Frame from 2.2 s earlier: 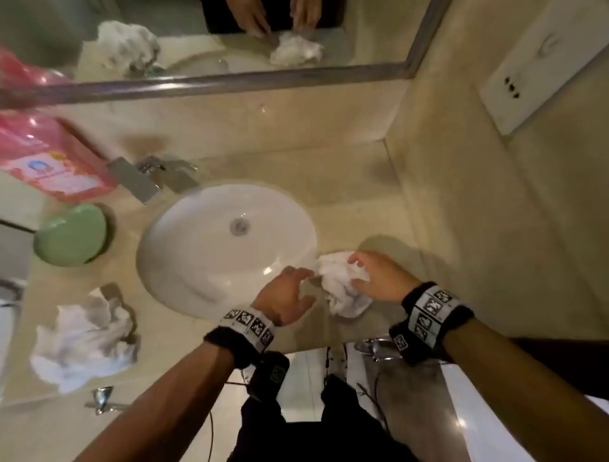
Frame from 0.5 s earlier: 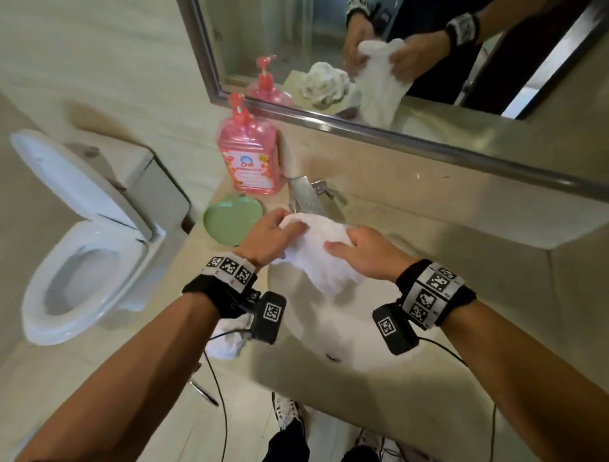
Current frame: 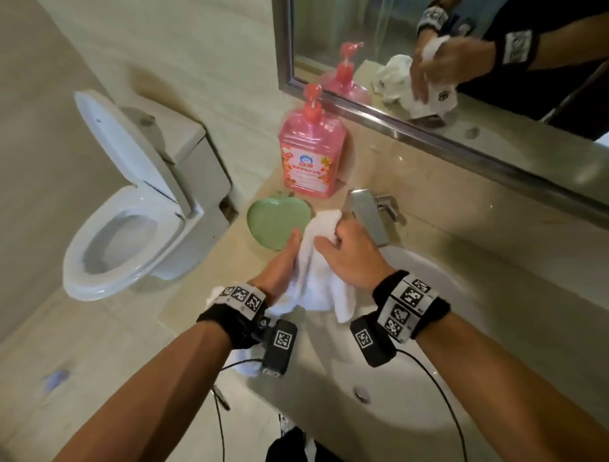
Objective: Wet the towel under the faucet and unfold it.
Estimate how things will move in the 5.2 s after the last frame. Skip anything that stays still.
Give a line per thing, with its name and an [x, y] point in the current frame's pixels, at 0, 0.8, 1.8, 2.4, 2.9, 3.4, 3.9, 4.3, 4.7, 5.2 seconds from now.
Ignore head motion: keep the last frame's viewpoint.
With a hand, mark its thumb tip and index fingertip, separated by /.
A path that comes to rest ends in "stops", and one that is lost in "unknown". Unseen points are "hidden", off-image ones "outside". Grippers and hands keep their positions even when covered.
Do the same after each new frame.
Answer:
white towel with red flower emblem: [316, 271] [294, 260] [340, 243] [406, 243] [415, 236] [406, 235] [397, 253] [380, 234] [393, 228] [395, 243]
left hand: [299, 230]/[326, 246] [291, 245]/[283, 268] [341, 250]/[348, 213] [419, 171]/[432, 192] [425, 162]/[437, 177] [382, 200]/[361, 221] [406, 157]/[414, 185] [353, 242]/[350, 215] [405, 158]/[415, 180] [435, 242]/[408, 231]
right hand: [316, 239]/[315, 236] [288, 224]/[292, 223] [350, 222]/[350, 220] [415, 178]/[406, 194] [425, 147]/[411, 181] [453, 203]/[449, 207] [414, 161]/[392, 187] [415, 234]/[416, 205] [402, 188]/[395, 199] [413, 173]/[411, 187]

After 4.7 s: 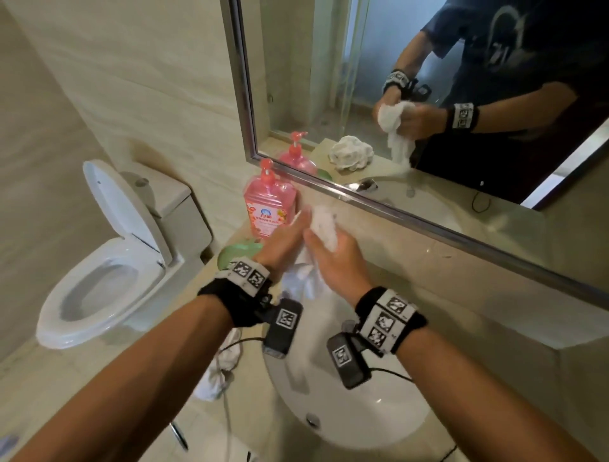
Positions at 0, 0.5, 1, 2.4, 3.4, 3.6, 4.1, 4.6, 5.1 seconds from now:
white towel with red flower emblem: [308, 255] [312, 267] [310, 247] [331, 276] [305, 281] [304, 280] [308, 268] [301, 264] [302, 263]
left hand: [311, 208]/[323, 222] [331, 262]/[320, 258] [285, 235]/[282, 235] [270, 236]/[273, 241] [310, 218]/[319, 236] [316, 221]/[329, 234] [280, 238]/[285, 248] [308, 221]/[314, 237] [280, 249]/[278, 253]
right hand: [310, 227]/[310, 235] [323, 218]/[327, 229] [339, 251]/[342, 240] [331, 244]/[331, 252] [312, 211]/[306, 237] [312, 213]/[308, 239] [328, 240]/[332, 248] [306, 215]/[301, 239] [322, 255]/[323, 248]

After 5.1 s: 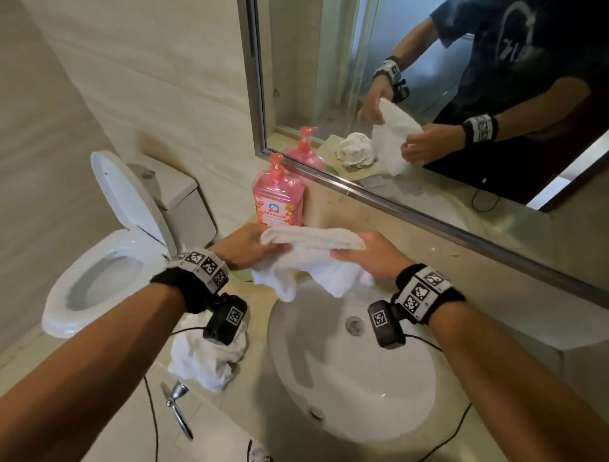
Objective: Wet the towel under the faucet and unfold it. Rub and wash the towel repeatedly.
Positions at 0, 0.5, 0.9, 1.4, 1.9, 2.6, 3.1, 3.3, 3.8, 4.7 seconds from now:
white towel with red flower emblem: [312, 257] [308, 248] [308, 253] [316, 237] [326, 257] [333, 304] [333, 290] [338, 287] [310, 294] [327, 299]
left hand: [291, 244]/[288, 247] [312, 210]/[319, 226] [279, 266]/[283, 252] [310, 216]/[317, 225] [326, 234]/[337, 250] [323, 285]/[314, 297] [329, 285]/[324, 280] [328, 278]/[332, 276] [312, 284]/[307, 280] [321, 281]/[323, 278]
right hand: [332, 251]/[332, 243] [309, 213]/[304, 237] [315, 273]/[323, 250] [310, 237]/[315, 245] [328, 234]/[326, 250] [344, 279]/[342, 268] [344, 259]/[338, 249] [344, 262]/[340, 253] [312, 281]/[316, 284] [326, 286]/[325, 283]

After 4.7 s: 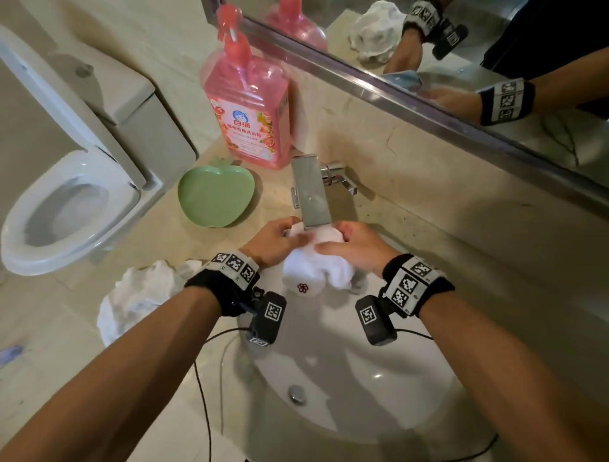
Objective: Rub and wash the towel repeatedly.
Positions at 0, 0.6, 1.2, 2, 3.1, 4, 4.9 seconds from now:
white towel with red flower emblem: [317, 260] [319, 263] [316, 260] [328, 247] [318, 258] [323, 250] [297, 252]
left hand: [310, 235]/[313, 230] [322, 236]/[331, 224] [318, 233]/[318, 235] [309, 230]/[310, 238] [311, 229]/[321, 226] [312, 234]/[321, 233] [280, 236]/[282, 234]
right hand: [316, 243]/[316, 237] [317, 243]/[324, 250] [307, 241]/[307, 242] [330, 227]/[331, 227] [320, 236]/[326, 249] [325, 221]/[323, 233] [313, 227]/[307, 220]

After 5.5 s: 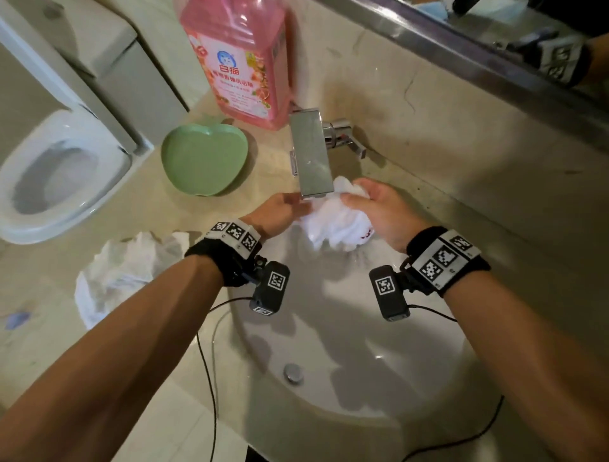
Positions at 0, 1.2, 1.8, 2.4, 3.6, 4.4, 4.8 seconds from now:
white towel with red flower emblem: [336, 219] [324, 231] [301, 226] [336, 221] [341, 231] [302, 231] [316, 222]
left hand: [314, 202]/[320, 205] [313, 197]/[327, 188] [296, 191]/[295, 200] [314, 197]/[322, 198] [320, 200]/[321, 206] [280, 203]/[282, 216] [312, 217]/[315, 225]
right hand: [344, 198]/[341, 196] [319, 198]/[320, 210] [300, 199]/[300, 196] [330, 199]/[331, 197] [359, 192]/[360, 201] [322, 212]/[326, 220] [294, 243]/[308, 223]

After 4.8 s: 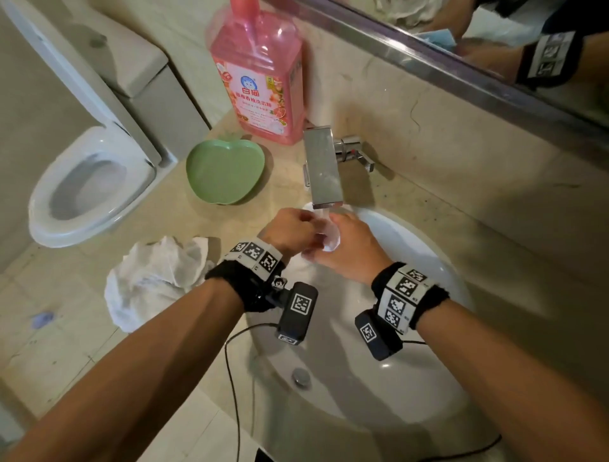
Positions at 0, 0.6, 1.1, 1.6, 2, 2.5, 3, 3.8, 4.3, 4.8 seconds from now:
white towel with red flower emblem: [326, 231] [326, 243] [330, 240] [345, 237] [305, 230] [330, 233] [328, 234] [343, 231] [319, 226] [300, 234]
left hand: [323, 225]/[326, 233] [298, 221]/[303, 222] [309, 219]/[304, 233] [320, 205]/[326, 207] [300, 199]/[298, 212] [311, 223]/[316, 210] [323, 218]/[298, 201] [325, 214]/[320, 207] [293, 214]/[291, 209] [281, 212]/[273, 218]
right hand: [305, 249]/[319, 231] [358, 222]/[333, 215] [370, 217]/[362, 221] [361, 240]/[363, 213] [335, 218]/[325, 218] [350, 212]/[348, 217] [362, 213]/[366, 203] [367, 223]/[365, 203] [338, 219]/[345, 217] [316, 211]/[322, 220]

